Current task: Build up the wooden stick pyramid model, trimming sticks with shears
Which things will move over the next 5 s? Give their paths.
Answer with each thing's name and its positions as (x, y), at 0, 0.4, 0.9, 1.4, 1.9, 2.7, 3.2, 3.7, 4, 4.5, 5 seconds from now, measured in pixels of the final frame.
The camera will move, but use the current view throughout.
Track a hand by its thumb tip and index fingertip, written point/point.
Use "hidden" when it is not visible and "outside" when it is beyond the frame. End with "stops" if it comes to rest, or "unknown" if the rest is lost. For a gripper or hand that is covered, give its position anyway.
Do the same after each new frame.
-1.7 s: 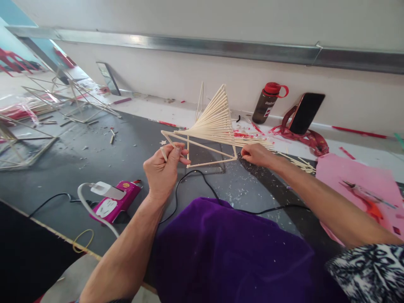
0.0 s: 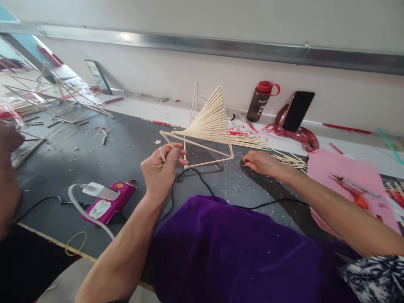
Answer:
wooden stick pyramid model: (206, 129) (208, 129) (208, 131) (211, 132) (212, 133) (240, 150) (258, 175) (245, 165) (246, 166) stops
single wooden stick: (162, 155) (163, 155) (165, 156) (167, 157) (167, 156) (203, 173) (213, 178) (207, 175) (211, 184) (207, 185) (205, 184)
left hand: (177, 147)/(182, 146) (178, 148)/(183, 147) (179, 149)/(184, 147) (181, 150)/(185, 148) (182, 150)/(186, 149) (213, 168)/(218, 169) (222, 174)/(227, 177) (215, 172)/(220, 176) (220, 183)/(223, 188) (217, 188)/(221, 187) (215, 188)/(219, 185)
right hand: (246, 165)/(246, 163) (243, 168)/(243, 163) (246, 167)/(246, 167) (250, 160)/(252, 161) (247, 164)/(247, 165) (270, 141)/(265, 139) (274, 144)/(268, 142) (267, 129)/(261, 128) (253, 116)/(248, 116) (240, 114)/(241, 112) (242, 123)/(242, 123)

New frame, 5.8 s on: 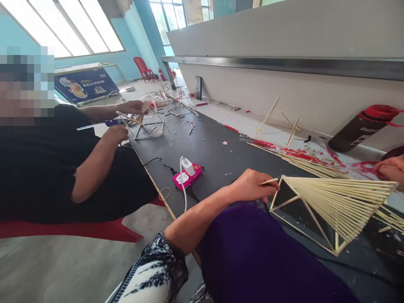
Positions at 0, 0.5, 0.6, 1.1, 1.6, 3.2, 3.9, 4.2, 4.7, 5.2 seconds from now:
wooden stick pyramid model: (331, 207) (328, 206) (328, 206) (327, 205) (320, 191) (341, 211) (342, 219) stops
single wooden stick: (268, 182) (268, 173) (269, 173) (271, 179) (278, 184) (287, 203) (270, 206) (268, 209) (267, 176) outside
left hand: (275, 192)/(281, 194) (277, 185)/(281, 185) (277, 185)/(281, 185) (286, 196)/(286, 193) (288, 196)/(286, 198) (296, 211)/(292, 215) (276, 210)/(266, 210) (275, 217)/(259, 218) (285, 187)/(282, 187) unknown

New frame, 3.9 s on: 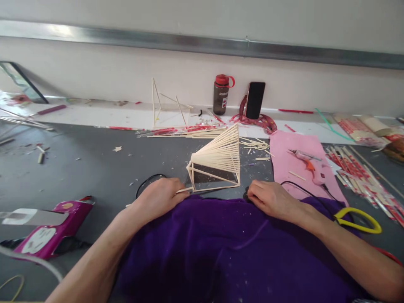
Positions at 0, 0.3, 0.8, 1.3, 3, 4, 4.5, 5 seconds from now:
single wooden stick: (183, 191) (180, 195) (149, 169) (194, 200) (177, 194) (291, 226) (288, 223) (286, 220)
left hand: (188, 190)/(183, 196) (188, 197)/(176, 210) (170, 169)/(173, 170) (222, 144)/(268, 172) (204, 205)/(202, 195) (261, 270)/(262, 257) (257, 254)/(260, 232) (255, 269)/(260, 251)
right hand: (251, 194)/(252, 200) (256, 196)/(257, 202) (266, 154)/(264, 156) (255, 203)/(243, 200) (246, 222)/(245, 226) unknown

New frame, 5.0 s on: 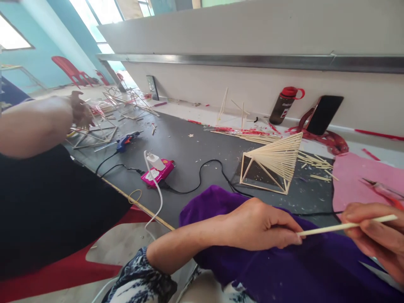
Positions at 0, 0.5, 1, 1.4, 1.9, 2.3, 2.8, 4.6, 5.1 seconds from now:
single wooden stick: (346, 226) (297, 208) (277, 197) (273, 193) (262, 193) (262, 206) (257, 234) hidden (295, 212)
left hand: (303, 246)/(307, 241) (271, 191)/(269, 191) (255, 174)/(254, 178) (246, 167)/(246, 171) (234, 157)/(232, 165) (239, 161)/(236, 172) (271, 191)/(264, 200) unknown
right hand: (352, 220)/(345, 217) (329, 224)/(320, 224) (310, 221)/(302, 227) (305, 216)/(307, 224) (361, 197)/(356, 202) (310, 187)/(302, 188) (371, 171)/(316, 178) (343, 183)/(336, 168) (288, 238)/(270, 217)

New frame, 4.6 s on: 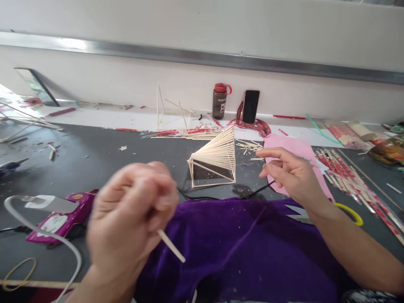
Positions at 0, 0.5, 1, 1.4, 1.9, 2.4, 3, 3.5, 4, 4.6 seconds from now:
single wooden stick: hidden (182, 254) (221, 223) (269, 153) (262, 160) (243, 175) (239, 163) (214, 166) (229, 161) (228, 166)
right hand: (263, 167)/(257, 156) (227, 245)/(211, 228) (251, 235)/(248, 241) (274, 180)/(273, 181) (254, 181)/(253, 184) (245, 188)/(245, 193) (253, 178)/(248, 176) (241, 175)/(234, 171) (251, 170)/(247, 168) (252, 174)/(249, 177)

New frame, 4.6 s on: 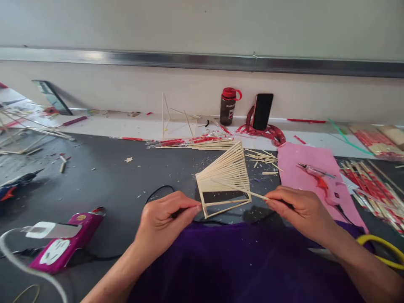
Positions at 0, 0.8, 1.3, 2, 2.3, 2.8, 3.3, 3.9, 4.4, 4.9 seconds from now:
wooden stick pyramid model: (225, 178) (228, 180) (224, 178) (217, 176) stops
single wooden stick: (240, 189) (258, 181) (248, 192) (243, 188) (247, 171) (210, 184) (212, 183) (211, 181) (212, 184) (212, 186)
left hand: (197, 209)/(202, 213) (202, 208)/(209, 203) (198, 206)/(202, 200) (188, 205)/(190, 197) (178, 203)/(180, 191) (182, 180)/(180, 166) (181, 179)/(179, 176) (185, 174)/(180, 171) (183, 177)/(179, 174) (183, 188)/(183, 186)
right hand: (269, 203)/(265, 205) (260, 200)/(255, 199) (249, 200)/(244, 202) (242, 200)/(239, 204) (251, 194)/(247, 196) (242, 202)/(231, 200) (243, 188)/(240, 187) (242, 193)/(239, 193) stops

